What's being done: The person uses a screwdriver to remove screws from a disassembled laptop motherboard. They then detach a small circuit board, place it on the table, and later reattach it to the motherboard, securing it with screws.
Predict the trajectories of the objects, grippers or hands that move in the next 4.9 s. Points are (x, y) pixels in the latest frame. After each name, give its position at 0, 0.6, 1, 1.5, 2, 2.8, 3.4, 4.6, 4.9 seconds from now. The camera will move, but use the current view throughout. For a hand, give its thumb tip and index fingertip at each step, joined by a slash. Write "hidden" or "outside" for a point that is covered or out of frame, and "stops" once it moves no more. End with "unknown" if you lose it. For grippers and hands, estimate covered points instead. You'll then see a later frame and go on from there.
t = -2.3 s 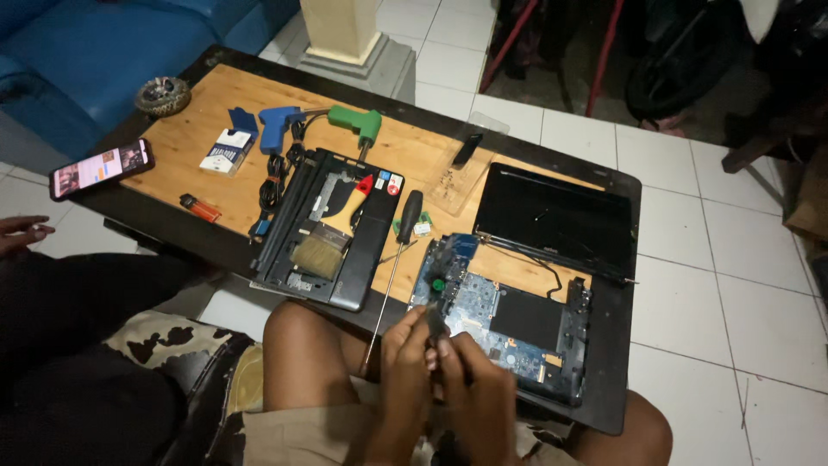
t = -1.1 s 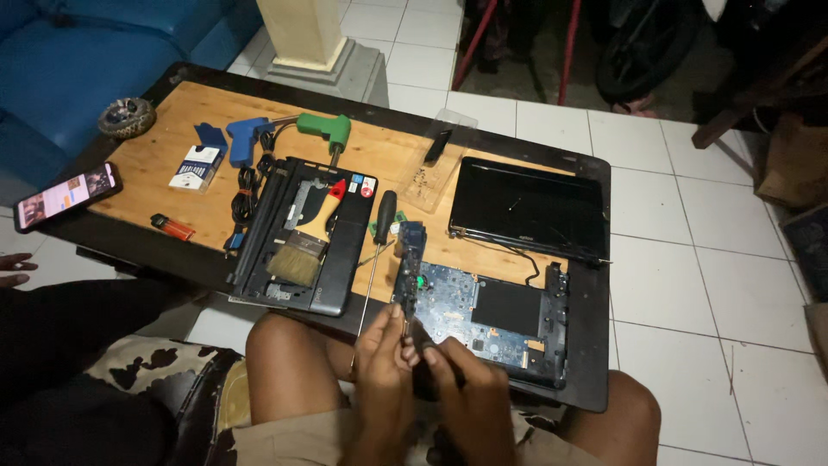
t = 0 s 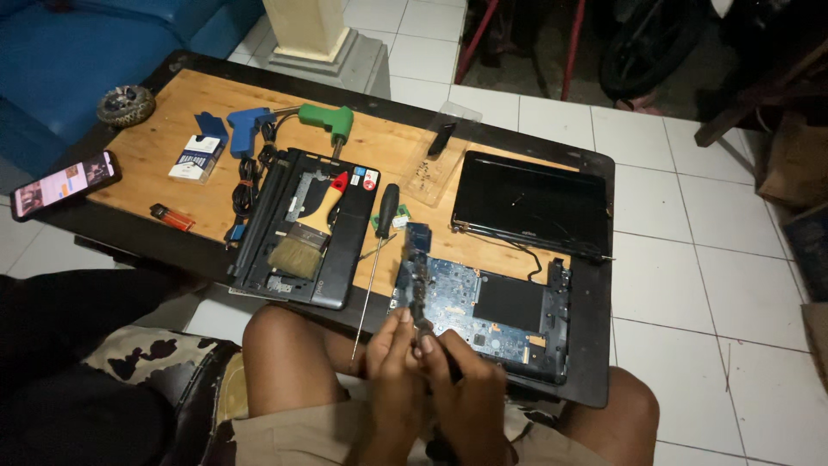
small blue circuit board: (418, 278) (435, 283) (443, 284) (453, 283) (457, 289) (499, 305) (418, 283) (410, 282) (417, 283)
silver table knife: hidden (430, 329) (436, 329) (443, 328) (450, 327) hidden hidden hidden hidden
left hand: (406, 314)/(416, 327) (419, 318)/(428, 325) (426, 317)/(433, 333) (433, 319)/(441, 331) (442, 324)/(439, 343) (466, 337)/(468, 334) (430, 315)/(438, 314) (428, 319)/(435, 318) (437, 319)/(445, 315)
right hand: (429, 343)/(434, 365) (434, 341)/(437, 362) (440, 338)/(440, 360) (444, 341)/(443, 358) (456, 335)/(455, 357) (488, 327)/(493, 342) (447, 347)/(448, 370) (437, 345)/(434, 376) (443, 343)/(436, 369)

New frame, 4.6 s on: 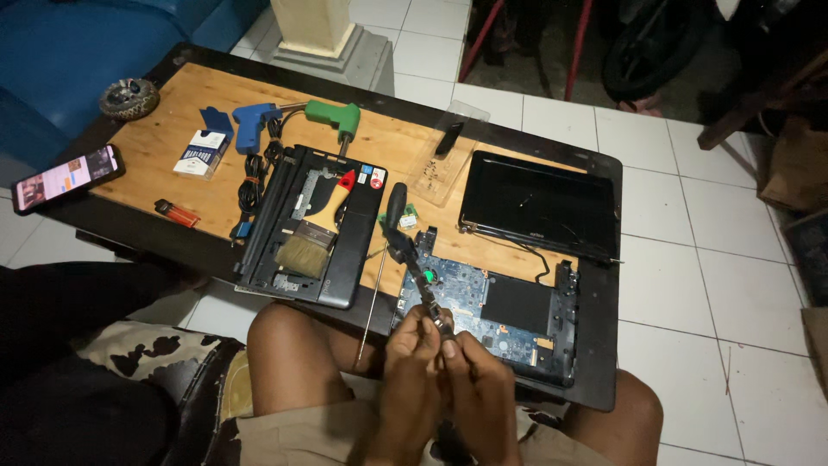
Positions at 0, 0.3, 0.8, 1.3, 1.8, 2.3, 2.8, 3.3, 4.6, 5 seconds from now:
small blue circuit board: (419, 282) (425, 283) (467, 303) (509, 383) (476, 351) (448, 334) (453, 339) (444, 339) (471, 337) (466, 335)
left hand: (437, 320)/(444, 318) (446, 320)/(453, 316) (467, 335)/(466, 328) (469, 339)/(489, 329) (489, 370)/(486, 314) (456, 345)/(462, 305) (464, 349)/(471, 326) (458, 336)/(473, 313) (479, 339)/(490, 315) (474, 337)/(486, 314)
right hand: (446, 346)/(443, 377) (452, 344)/(445, 370) (486, 328)/(477, 353) (500, 327)/(493, 331) (492, 332)/(488, 322) (492, 336)/(466, 315) (478, 350)/(475, 377) (469, 341)/(469, 375) (490, 336)/(473, 341) (485, 334)/(481, 350)

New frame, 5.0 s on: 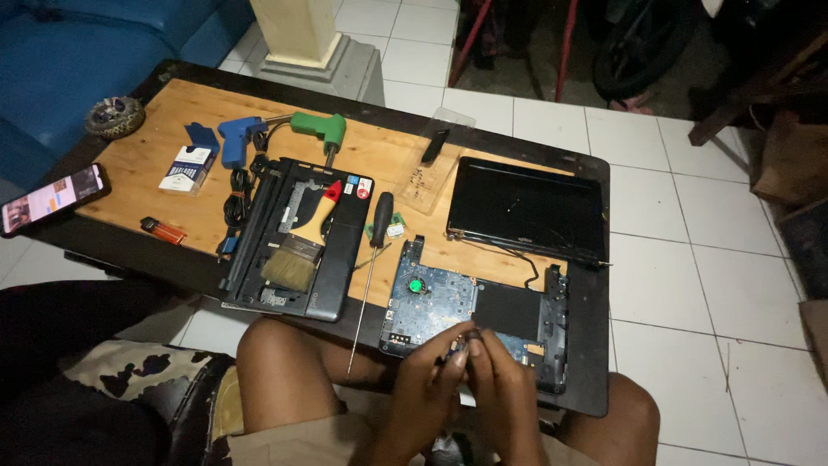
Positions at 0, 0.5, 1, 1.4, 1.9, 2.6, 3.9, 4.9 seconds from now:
small blue circuit board: (454, 348) (461, 350) (454, 345) (460, 343) (471, 342) (482, 336) (411, 325) (538, 331)
silver table knife: hidden hidden hidden hidden hidden hidden (469, 384) (596, 417)
left hand: (460, 351)/(474, 326) (467, 356)/(479, 328) (458, 352)/(472, 325) (463, 345)/(478, 320) (470, 344)/(488, 325) (480, 335)/(497, 320) (406, 317)/(401, 294) (531, 342)/(528, 346)
right hand: (474, 346)/(471, 362) (482, 345)/(475, 360) (471, 353)/(456, 350) (473, 352)/(458, 340) (482, 343)/(469, 351) (488, 329)/(474, 342) (466, 398)/(452, 374) (613, 345)/(586, 340)

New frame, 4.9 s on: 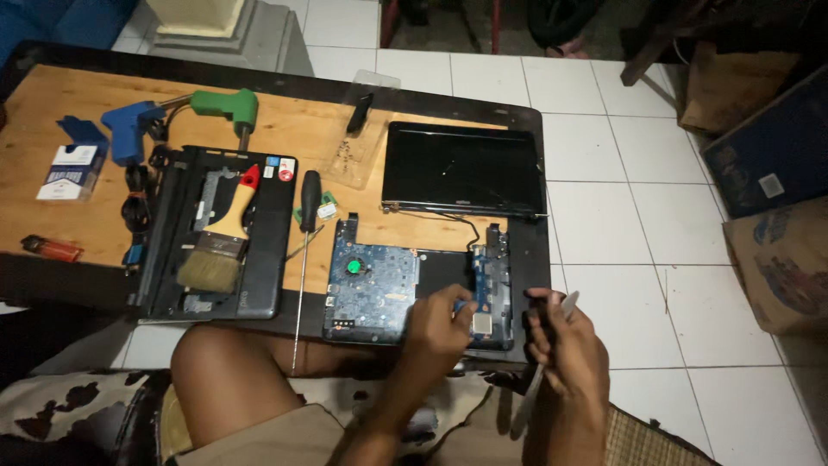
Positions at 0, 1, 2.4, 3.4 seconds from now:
small blue circuit board: (481, 293) (500, 294) stops
silver table knife: (543, 365) (547, 312) (543, 312) hidden
left hand: (474, 304)/(474, 309) (490, 314)/(495, 318) (487, 286)/(492, 263) (504, 336)/(489, 273)
right hand: (553, 295)/(529, 294) (529, 293)/(518, 275) (512, 300)/(515, 293) (504, 283)/(514, 278)

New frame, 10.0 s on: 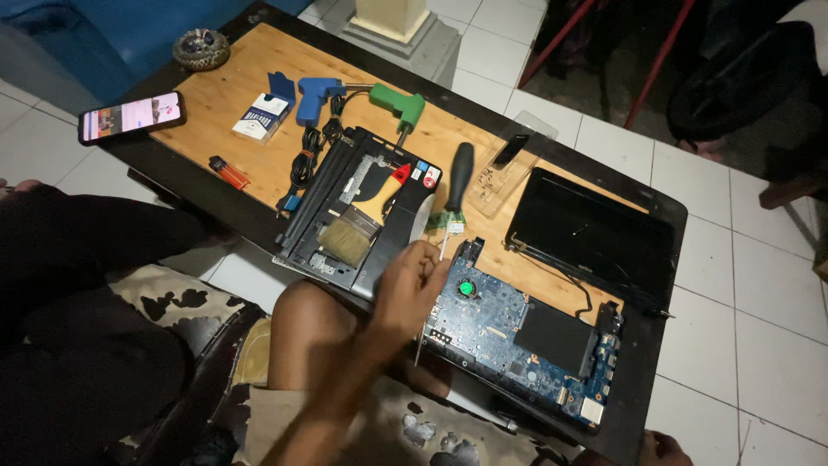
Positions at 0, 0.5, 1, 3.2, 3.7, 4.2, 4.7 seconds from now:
long screwdriver with black handle: (446, 233) (584, 303) (714, 370) hidden hidden (632, 378) (635, 379)
left hand: (447, 269)/(441, 269) outside/(611, 459) (517, 369)/(496, 302) (474, 185)/(491, 172) (475, 188)/(487, 171) (471, 184)/(490, 166) (478, 173)/(491, 157)

